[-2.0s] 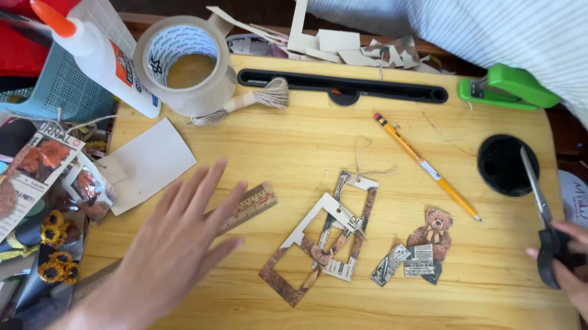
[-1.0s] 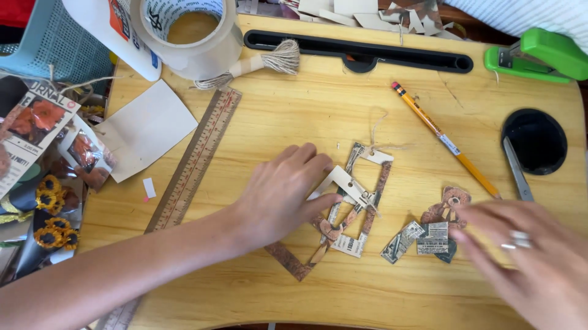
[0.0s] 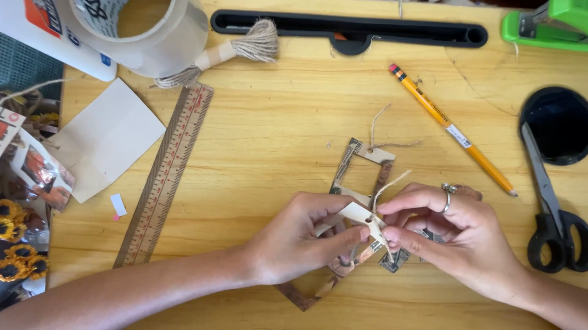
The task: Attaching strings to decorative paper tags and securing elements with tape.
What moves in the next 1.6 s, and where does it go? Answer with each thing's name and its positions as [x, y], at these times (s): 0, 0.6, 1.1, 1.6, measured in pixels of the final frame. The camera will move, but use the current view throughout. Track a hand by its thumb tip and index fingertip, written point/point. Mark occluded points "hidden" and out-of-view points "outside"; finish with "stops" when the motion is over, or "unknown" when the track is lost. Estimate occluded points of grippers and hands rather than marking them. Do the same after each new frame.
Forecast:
left hand: [370, 234]/[377, 234] [361, 218]/[373, 228] [368, 227]/[370, 240] [372, 235]/[369, 240]
right hand: [391, 240]/[380, 211] [394, 233]/[384, 222] [386, 237]/[378, 227] [393, 236]/[380, 186]

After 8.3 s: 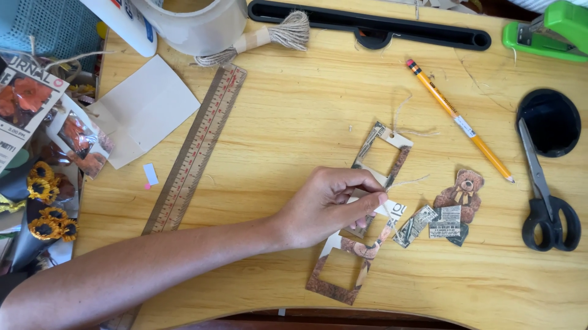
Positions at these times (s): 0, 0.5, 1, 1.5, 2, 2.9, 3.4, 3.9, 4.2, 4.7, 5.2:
cream and brown two-window tag with twine: [354, 246] [354, 245] [355, 241] [353, 242] [354, 245] [354, 217] [362, 226] [360, 232] [365, 242] [356, 233] [364, 230]
left hand: [384, 201]/[382, 209] [376, 188]/[377, 206] [382, 200]/[388, 200] [385, 203]/[393, 199] [389, 211]/[391, 209] [362, 167]/[367, 165] [366, 175]/[375, 165] [370, 182]/[380, 173] [378, 192]/[388, 181] [378, 191]/[387, 185] [367, 176]/[378, 188]

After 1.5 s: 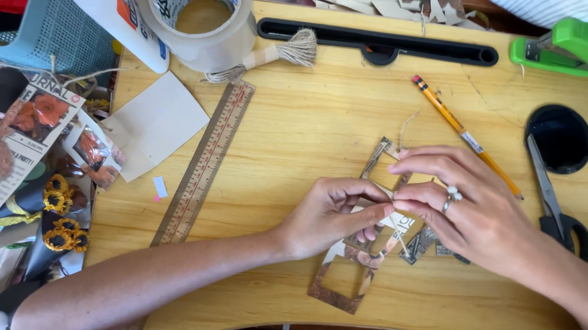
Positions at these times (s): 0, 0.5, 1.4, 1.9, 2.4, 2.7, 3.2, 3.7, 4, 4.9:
cream and brown two-window tag with twine: [356, 256] [357, 258] [358, 231] [366, 240] [364, 245] [369, 255] [360, 246] [368, 243] stops
left hand: [389, 217]/[397, 213] [393, 225]/[395, 223] [365, 181]/[371, 178] [370, 188]/[379, 179] [374, 195]/[384, 187] [382, 206]/[392, 195] [381, 205]/[391, 199] [370, 190]/[381, 202] [375, 195]/[382, 193] [375, 191]/[385, 194]
right hand: [399, 210]/[401, 197] [401, 204]/[403, 198] [387, 202]/[403, 198] [400, 193]/[406, 185] [405, 188]/[406, 183] [401, 191]/[405, 181] [398, 198]/[403, 167] [403, 189]/[404, 178] [401, 196]/[398, 179] [392, 207]/[406, 196]

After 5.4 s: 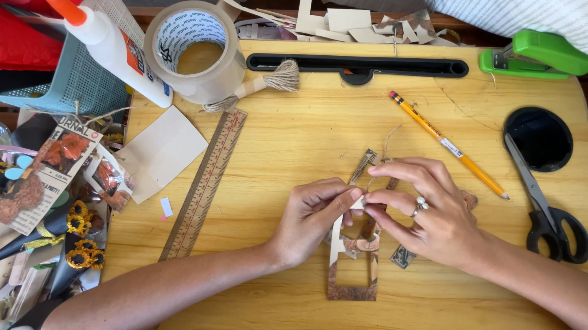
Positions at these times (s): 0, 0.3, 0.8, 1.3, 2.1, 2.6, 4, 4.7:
cream and brown two-window tag with twine: [355, 244] [354, 242] [353, 244] [350, 249] [352, 238] [351, 248] [347, 259] [379, 212]
left hand: [358, 194]/[362, 212] [357, 193]/[366, 206] [363, 201]/[370, 201] [367, 206]/[372, 204] [352, 190]/[363, 185] [361, 202]/[368, 194] [371, 214]/[375, 218] [306, 232]/[333, 219]
right hand: [367, 207]/[369, 196] [366, 208]/[376, 194] [374, 199]/[377, 195] [370, 193]/[395, 202] [374, 201]/[373, 191] [377, 196]/[378, 190] [381, 199]/[374, 196] [409, 152]/[403, 144]

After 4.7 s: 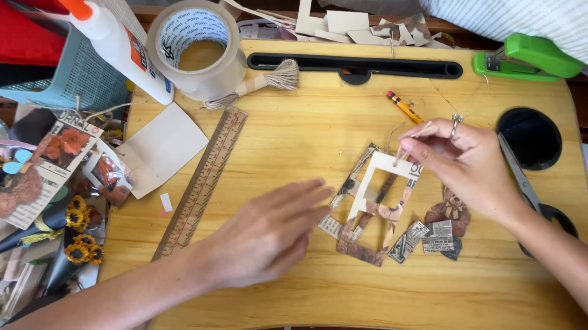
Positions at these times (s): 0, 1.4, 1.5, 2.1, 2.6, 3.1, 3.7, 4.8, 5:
cream and brown two-window tag with twine: [378, 209] [376, 204] [372, 214] [378, 221] stops
journal tag with orange flowers and teddy bear: [48, 169] [48, 169] [48, 169] [48, 169] [48, 169] [43, 166] [51, 153] [10, 159] [10, 162]
small white tag with orange petal window: [108, 172] [108, 172] [108, 172] [108, 172] [108, 172] [108, 172] [96, 175] hidden hidden
left hand: [307, 227]/[333, 215] [205, 165]/[195, 113] [212, 123]/[202, 68] [38, 158]/[28, 119] [45, 209]/[9, 170] [33, 184]/[15, 152] [92, 184]/[70, 148] [94, 182]/[69, 193] [87, 177]/[67, 195]
right hand: [407, 150]/[401, 142] [410, 144]/[403, 138] [403, 154]/[396, 147] [414, 165]/[404, 155] [412, 162]/[401, 153] stops

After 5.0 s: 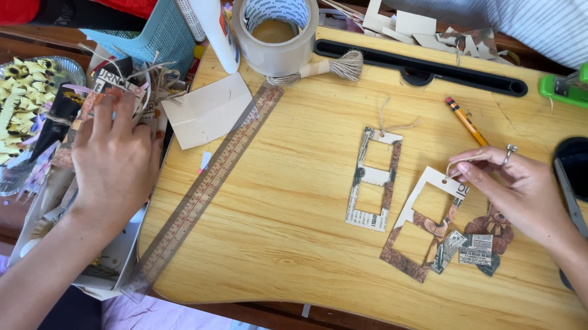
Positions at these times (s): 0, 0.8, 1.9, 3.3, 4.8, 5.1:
cream and brown two-window tag with twine: [424, 222] [425, 224] [432, 225] [427, 217] [432, 247] [430, 240]
journal tag with orange flowers and teddy bear: [99, 101] [109, 111] [121, 112] [157, 114] stops
card insert with two taped petals: hidden hidden hidden [378, 223] [377, 211] [414, 231]
left hand: [155, 129]/[136, 142] [137, 114]/[121, 129] [125, 129]/[131, 146] [374, 225]/[383, 189] [362, 194]/[374, 178] [404, 205]/[413, 200]
right hand: [464, 172]/[455, 161] [461, 175]/[450, 166] [462, 175]/[452, 170] [464, 184]/[470, 144] [450, 228]/[451, 219] [440, 219]/[444, 210]

